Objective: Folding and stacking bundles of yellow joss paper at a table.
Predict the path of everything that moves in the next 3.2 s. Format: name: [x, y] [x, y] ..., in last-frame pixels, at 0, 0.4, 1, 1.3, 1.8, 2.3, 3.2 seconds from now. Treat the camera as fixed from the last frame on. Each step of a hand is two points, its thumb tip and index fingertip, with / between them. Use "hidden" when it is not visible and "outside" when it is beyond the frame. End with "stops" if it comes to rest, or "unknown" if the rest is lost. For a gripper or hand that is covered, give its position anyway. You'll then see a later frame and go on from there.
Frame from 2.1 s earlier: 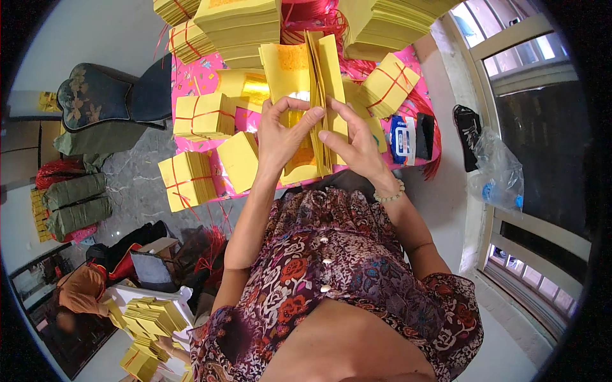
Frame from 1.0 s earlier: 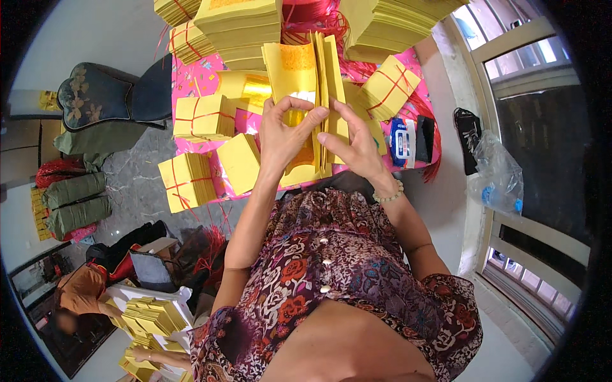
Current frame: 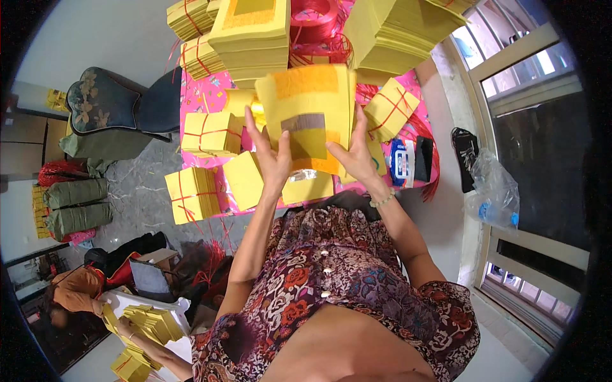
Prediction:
thin sheaf of yellow joss paper with silver patch: [308, 117] [301, 146] [299, 146] [289, 135] [288, 136] [304, 151] [310, 162]
left hand: [287, 131]/[263, 106] [288, 154]/[284, 147] [287, 153]/[285, 149] [282, 146]/[279, 139] [276, 143]/[280, 139] [265, 149]/[277, 147] [302, 150]/[307, 147]
right hand: [329, 138]/[347, 108] [317, 153]/[316, 145] [314, 150]/[316, 145] [314, 142]/[315, 134] [337, 141]/[330, 125] [329, 159]/[328, 150] [334, 167]/[339, 154]

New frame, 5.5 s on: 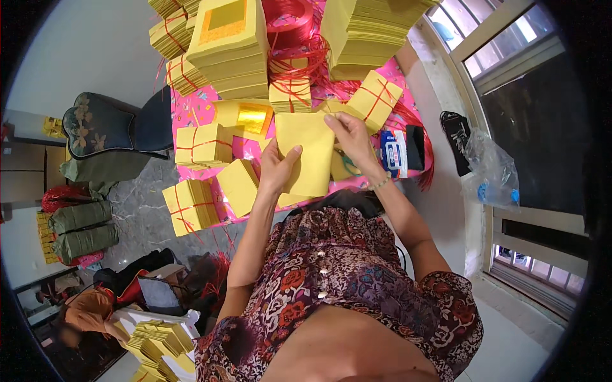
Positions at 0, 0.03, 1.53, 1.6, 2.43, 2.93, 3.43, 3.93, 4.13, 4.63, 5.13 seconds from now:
thin sheaf of yellow joss paper with silver patch: [306, 153] [309, 153] [314, 134] [316, 133] [300, 148] [347, 151] stops
teal-handled scissors: [346, 162] [346, 162] [346, 162] [346, 162] [355, 149] [385, 99] [379, 94] stops
left hand: [303, 146]/[298, 133] [303, 147]/[299, 134] [300, 139]/[296, 129] [302, 145]/[299, 134] [288, 159]/[286, 144] [330, 158]/[330, 143] [343, 156]/[345, 144] [302, 139]/[303, 128] [265, 122]/[260, 106] [268, 121]/[265, 102] [192, 76]/[186, 74]
right hand: [329, 118]/[332, 131] [331, 117]/[330, 129] [325, 163]/[322, 165] [326, 161]/[322, 165] [359, 163]/[364, 152] [391, 108]/[395, 103] [364, 168]/[364, 158] [362, 170]/[362, 157] [364, 169]/[364, 156] [366, 171]/[367, 157] [285, 67]/[278, 33]

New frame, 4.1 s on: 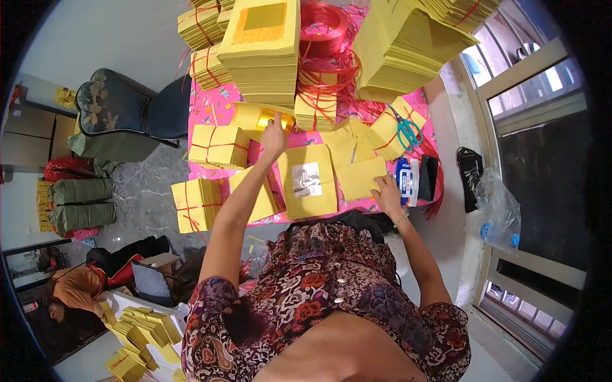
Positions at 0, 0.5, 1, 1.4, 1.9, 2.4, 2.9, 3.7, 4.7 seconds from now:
left hand: [284, 131]/[281, 115] [287, 131]/[286, 111] [218, 76]/[212, 73] [217, 58]/[229, 57] [222, 61]/[235, 59] [223, 75]/[240, 78] [225, 66]/[243, 74] [219, 59]/[243, 68] [219, 53]/[241, 63]
right hand: [375, 192]/[377, 179] [377, 193]/[379, 180] [316, 84]/[316, 49] [295, 64]/[280, 35] [297, 64]/[283, 36] [313, 47]/[308, 56] [314, 39]/[295, 62] [316, 26]/[296, 58] [305, 19]/[293, 52]

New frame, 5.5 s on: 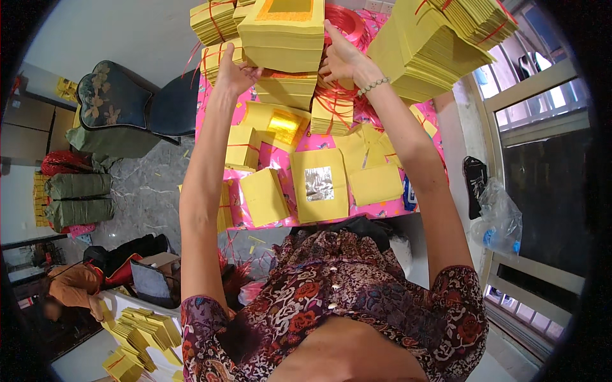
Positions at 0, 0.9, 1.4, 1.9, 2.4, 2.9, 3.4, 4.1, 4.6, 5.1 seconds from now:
thick stack of yellow joss paper with gold foil: [283, 25] [290, 23] [294, 16] [332, 53] [329, 166] [320, 180] stops
left hand: [228, 42]/[254, 59] [243, 13]/[267, 40] outside/[282, 6] [243, 39]/[287, 47] [280, 193]/[297, 181] [293, 204]/[299, 195] [278, 203]/[300, 195] [300, 205]/[307, 199] [302, 206]/[308, 200] [305, 207]/[309, 201]
right hand: [324, 19]/[308, 51] [321, 25]/[321, 38] outside/[322, 9] [391, 56]/[362, 52] [368, 192]/[357, 176] [352, 204]/[345, 192] [351, 202]/[342, 193] [361, 192]/[352, 190] [338, 82]/[337, 69] [305, 73]/[307, 60]

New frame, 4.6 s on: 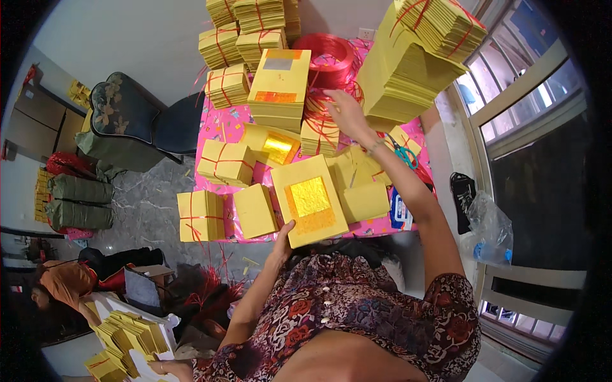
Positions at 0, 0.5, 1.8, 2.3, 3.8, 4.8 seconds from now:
teal-handled scissors: [403, 153] [403, 153] [402, 153] [305, 79] [290, 92] [290, 92]
left hand: [292, 221]/[300, 218] [295, 223]/[301, 220] [293, 222]/[300, 220] [294, 222]/[301, 220] [290, 215]/[295, 214] [304, 239]/[301, 231]
right hand: [327, 105]/[327, 93] [300, 98]/[302, 85] [401, 163]/[409, 155] [311, 89]/[319, 83] [324, 206]/[337, 190] [334, 230]/[339, 225]

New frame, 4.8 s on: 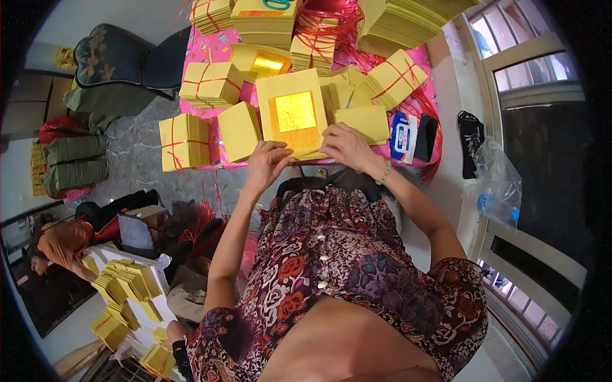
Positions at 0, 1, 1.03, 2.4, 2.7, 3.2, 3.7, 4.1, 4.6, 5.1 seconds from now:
thin sheaf of yellow joss paper with gold foil: hidden hidden hidden [298, 119] [298, 117] [297, 120] [297, 114] [295, 111] [287, 92] [299, 89]
left hand: [291, 160]/[288, 151] [290, 148]/[286, 148] [290, 149]/[286, 148] [281, 135]/[279, 128] [278, 139]/[284, 137] [291, 151]/[287, 142] [284, 144]/[281, 138] [280, 144]/[282, 138] [270, 120]/[267, 116] [285, 140]/[283, 121]
right hand: [324, 151]/[330, 146] [325, 144]/[329, 142] [325, 144]/[329, 142] [334, 155]/[333, 142] [332, 150]/[332, 138] [323, 131]/[326, 128] [330, 112]/[331, 114] [328, 107]/[327, 113] [306, 120]/[311, 107] [298, 136]/[297, 97]

